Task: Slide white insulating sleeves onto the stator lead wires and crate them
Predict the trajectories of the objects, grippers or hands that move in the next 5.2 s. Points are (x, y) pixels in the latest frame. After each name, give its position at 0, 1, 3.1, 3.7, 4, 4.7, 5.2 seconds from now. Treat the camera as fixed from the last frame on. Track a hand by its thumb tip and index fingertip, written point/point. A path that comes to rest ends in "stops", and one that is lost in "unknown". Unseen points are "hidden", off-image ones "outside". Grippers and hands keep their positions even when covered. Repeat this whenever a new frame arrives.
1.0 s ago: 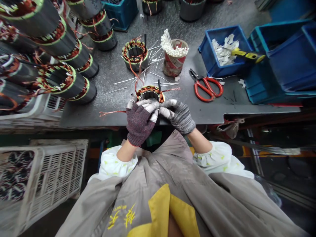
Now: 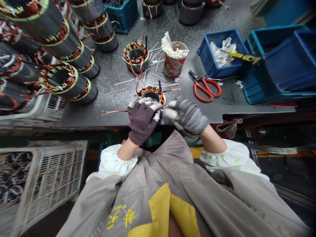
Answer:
copper-wound stator: (151, 99) (160, 106) (150, 102) (150, 104) (151, 105) stops
thin white sleeve: (162, 111) (190, 108) (174, 77) (173, 79) (173, 80) (173, 76) (172, 76)
thin white sleeve: hidden hidden (158, 118) (160, 110) (162, 114) (166, 121) (163, 115)
left hand: (158, 112)/(160, 106) (155, 120)/(156, 114) (158, 117)/(158, 113) (157, 116)/(157, 113) (155, 117)/(159, 112) (155, 116)/(157, 112) (158, 111)/(158, 108)
right hand: (167, 110)/(169, 114) (167, 118)/(164, 115) (160, 101)/(158, 102) (161, 106)/(158, 103) (177, 108)/(172, 107) (175, 136)/(168, 136) (165, 114)/(165, 112)

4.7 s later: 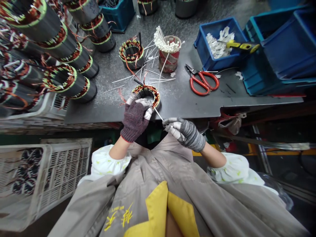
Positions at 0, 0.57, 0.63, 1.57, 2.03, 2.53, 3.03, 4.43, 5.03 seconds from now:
copper-wound stator: (147, 98) (145, 97) (145, 98) (144, 98) (145, 99) (150, 103) (142, 103) (144, 96) (144, 95)
thin white sleeve: (163, 69) (162, 69) (161, 69) (163, 71) (164, 72) (179, 89) hidden (140, 64) (140, 65)
thin white sleeve: (159, 115) (155, 109) (155, 109) (155, 109) (156, 108) (179, 111) (166, 83) (167, 70) (167, 70)
left hand: (149, 110)/(151, 106) (150, 105)/(151, 102) (150, 106)/(152, 102) (154, 108)/(153, 104) (151, 112)/(153, 108) (150, 117)/(154, 111) (149, 113)/(150, 109) (147, 108)/(150, 103) (147, 108)/(150, 102)
right hand: (168, 128)/(161, 129) (156, 107)/(158, 106) (156, 107)/(158, 106) unknown

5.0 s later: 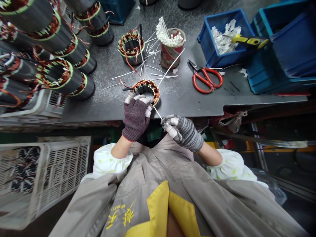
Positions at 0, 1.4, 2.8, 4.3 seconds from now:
red-handled scissors: (205, 77) (205, 77) (205, 77) (221, 77)
thin white sleeve: (158, 113) (156, 105) (156, 106) (184, 90)
left hand: (149, 106)/(152, 100) (151, 103)/(153, 98) (152, 108)/(154, 102) (168, 103)/(161, 102)
right hand: (166, 127)/(162, 128) (156, 103)/(159, 105) (158, 104)/(159, 107) (209, 76)/(210, 80)

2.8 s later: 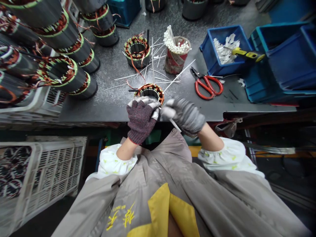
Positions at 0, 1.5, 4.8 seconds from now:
copper-wound stator: (150, 97) (157, 98) (43, 58)
red-handled scissors: (206, 84) (223, 86) (214, 84)
thin white sleeve: (153, 61) (149, 69) hidden
thin white sleeve: (179, 75) (175, 68) hidden
thin white sleeve: (162, 109) (190, 95) hidden
left hand: (156, 111)/(158, 105) (173, 107)/(166, 106) (77, 72)/(52, 65)
right hand: (165, 108)/(164, 110) (213, 84)/(213, 87) unknown

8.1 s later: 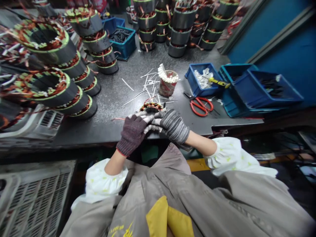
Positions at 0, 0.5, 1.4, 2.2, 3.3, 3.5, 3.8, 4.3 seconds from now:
thin white sleeve: hidden hidden (171, 121) (172, 136) (161, 126) (162, 125) (164, 124) (167, 123)
left hand: (150, 127)/(153, 118) (154, 129)/(158, 123) (155, 125)/(156, 119) (156, 125)/(156, 119) (156, 123)/(158, 119) (157, 127)/(159, 120) stops
right hand: (151, 127)/(150, 125) (182, 74)/(183, 75) (184, 142)/(177, 143) (179, 135)/(174, 134) (163, 124)/(162, 124) (160, 125)/(159, 125) (157, 127)/(157, 126) (162, 124)/(160, 128)

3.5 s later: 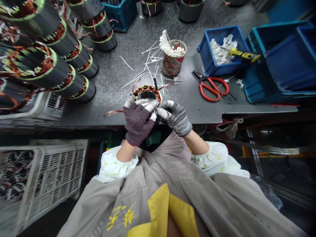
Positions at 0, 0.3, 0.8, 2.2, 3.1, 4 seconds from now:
copper-wound stator: (147, 98) (147, 98) (147, 99) (159, 106) (145, 105) (147, 98)
thin white sleeve: (159, 110) (161, 109) (165, 108) hidden hidden (164, 72)
left hand: (154, 112)/(157, 104) (154, 114)/(158, 106) (153, 113)/(155, 106) (157, 121)/(160, 115) (149, 118)/(152, 114) (150, 111)/(151, 108)
right hand: (156, 109)/(156, 110) (153, 112)/(154, 111) (157, 108)/(157, 113) (173, 102)/(167, 98) (162, 97)/(158, 92) unknown

